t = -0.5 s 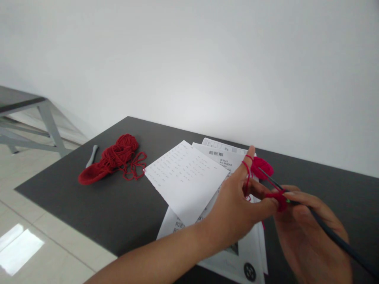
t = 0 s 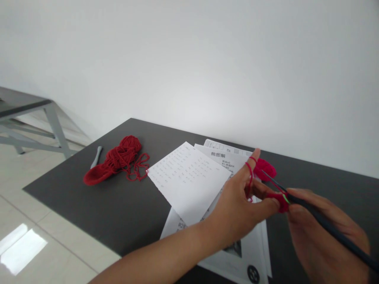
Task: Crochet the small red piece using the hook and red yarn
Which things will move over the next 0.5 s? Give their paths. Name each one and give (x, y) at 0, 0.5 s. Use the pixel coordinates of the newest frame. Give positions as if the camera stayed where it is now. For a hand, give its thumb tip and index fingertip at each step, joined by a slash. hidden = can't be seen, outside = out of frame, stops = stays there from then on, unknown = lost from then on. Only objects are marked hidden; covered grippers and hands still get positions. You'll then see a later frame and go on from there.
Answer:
left hand: (286, 208)/(260, 152) (291, 195)/(280, 178)
right hand: (287, 202)/(289, 192) (282, 209)/(285, 205)

